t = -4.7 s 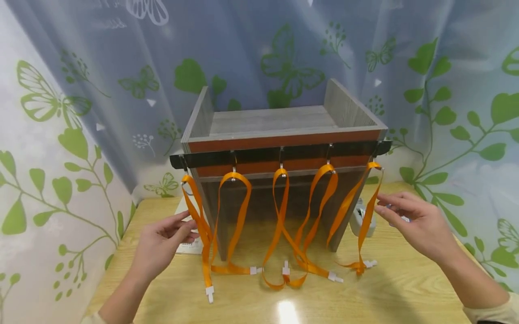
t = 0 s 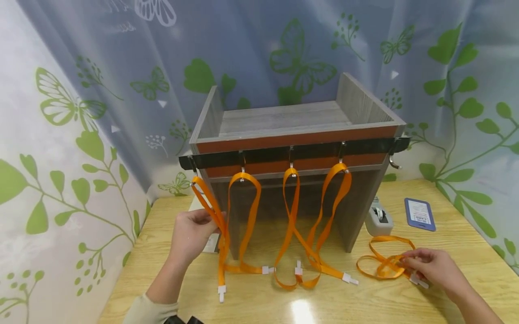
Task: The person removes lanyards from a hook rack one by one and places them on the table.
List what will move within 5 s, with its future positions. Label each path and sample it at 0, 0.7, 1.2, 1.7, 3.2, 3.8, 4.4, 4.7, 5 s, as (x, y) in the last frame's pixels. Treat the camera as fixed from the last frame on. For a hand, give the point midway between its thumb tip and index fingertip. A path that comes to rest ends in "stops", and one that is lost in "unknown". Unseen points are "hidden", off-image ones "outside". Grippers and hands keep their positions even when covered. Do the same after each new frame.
orange lanyard with white clip: (323, 227) (323, 227) (323, 227) (323, 227) (324, 214) (373, 192) (385, 239) (380, 249) (374, 260)
right hand: (395, 253) (395, 241) (379, 226) (343, 220) (320, 213) (359, 198) (377, 212) (380, 222) (376, 236)

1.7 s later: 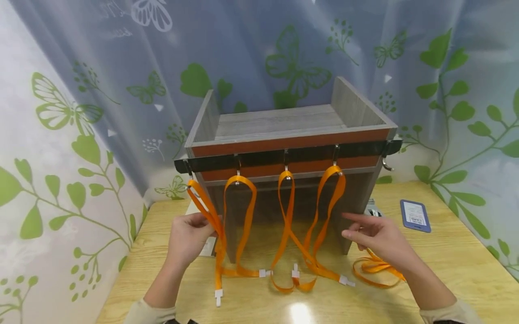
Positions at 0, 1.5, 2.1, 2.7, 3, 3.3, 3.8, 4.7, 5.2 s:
orange lanyard with white clip: (317, 228) (320, 216) (366, 193) (379, 240) (374, 251) (370, 262) (358, 272) (353, 281) (352, 279)
right hand: (339, 222) (316, 215) (353, 200) (371, 213) (375, 223) (371, 238) (360, 255) (350, 265) (351, 257)

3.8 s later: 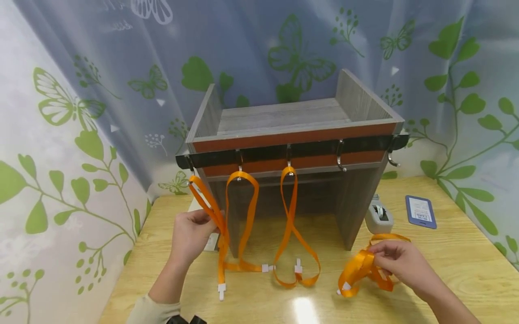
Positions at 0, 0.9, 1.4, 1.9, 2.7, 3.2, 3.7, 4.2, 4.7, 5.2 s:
orange lanyard with white clip: (362, 268) (356, 276) (355, 273) (349, 274) stops
orange lanyard with white clip: (289, 224) (289, 224) (289, 224) (289, 224) (289, 224) (289, 224) (289, 224) (288, 214) (289, 196) (293, 255)
right hand: (364, 251) (353, 261) (354, 253) (345, 241) (308, 233) (292, 224) (289, 225) (287, 216) (287, 205) (287, 238)

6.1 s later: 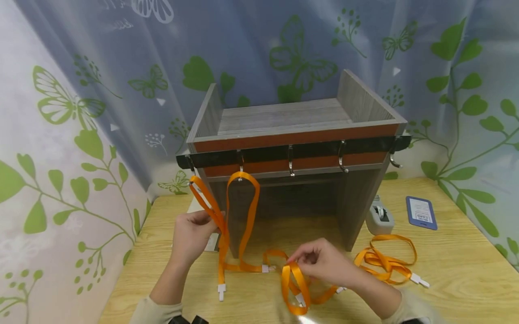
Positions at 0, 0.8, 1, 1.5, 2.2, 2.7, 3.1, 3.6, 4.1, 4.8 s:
orange lanyard with white clip: (294, 279) (289, 283) (289, 285) (292, 284) (298, 293) stops
orange lanyard with white clip: (249, 224) (249, 224) (249, 224) (249, 224) (249, 224) (249, 224) (249, 224) (250, 223) (244, 223) (230, 220)
right hand: (291, 260) (289, 267) (287, 267) (289, 266) (289, 257) (274, 242) (260, 229) (250, 225) (241, 222) (225, 214)

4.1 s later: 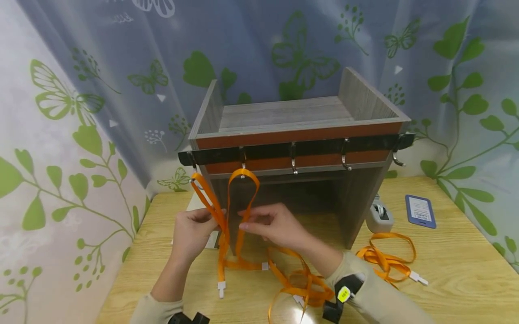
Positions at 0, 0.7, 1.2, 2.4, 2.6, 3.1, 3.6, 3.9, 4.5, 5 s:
orange lanyard with white clip: (245, 221) (231, 218) (239, 210) (254, 249) (254, 259) (257, 273) (255, 286) (254, 287) (253, 281) (253, 281)
right hand: (242, 220) (226, 212) (236, 206) (251, 247) (253, 254) (262, 269) (263, 282) (259, 273) (267, 258) (300, 238)

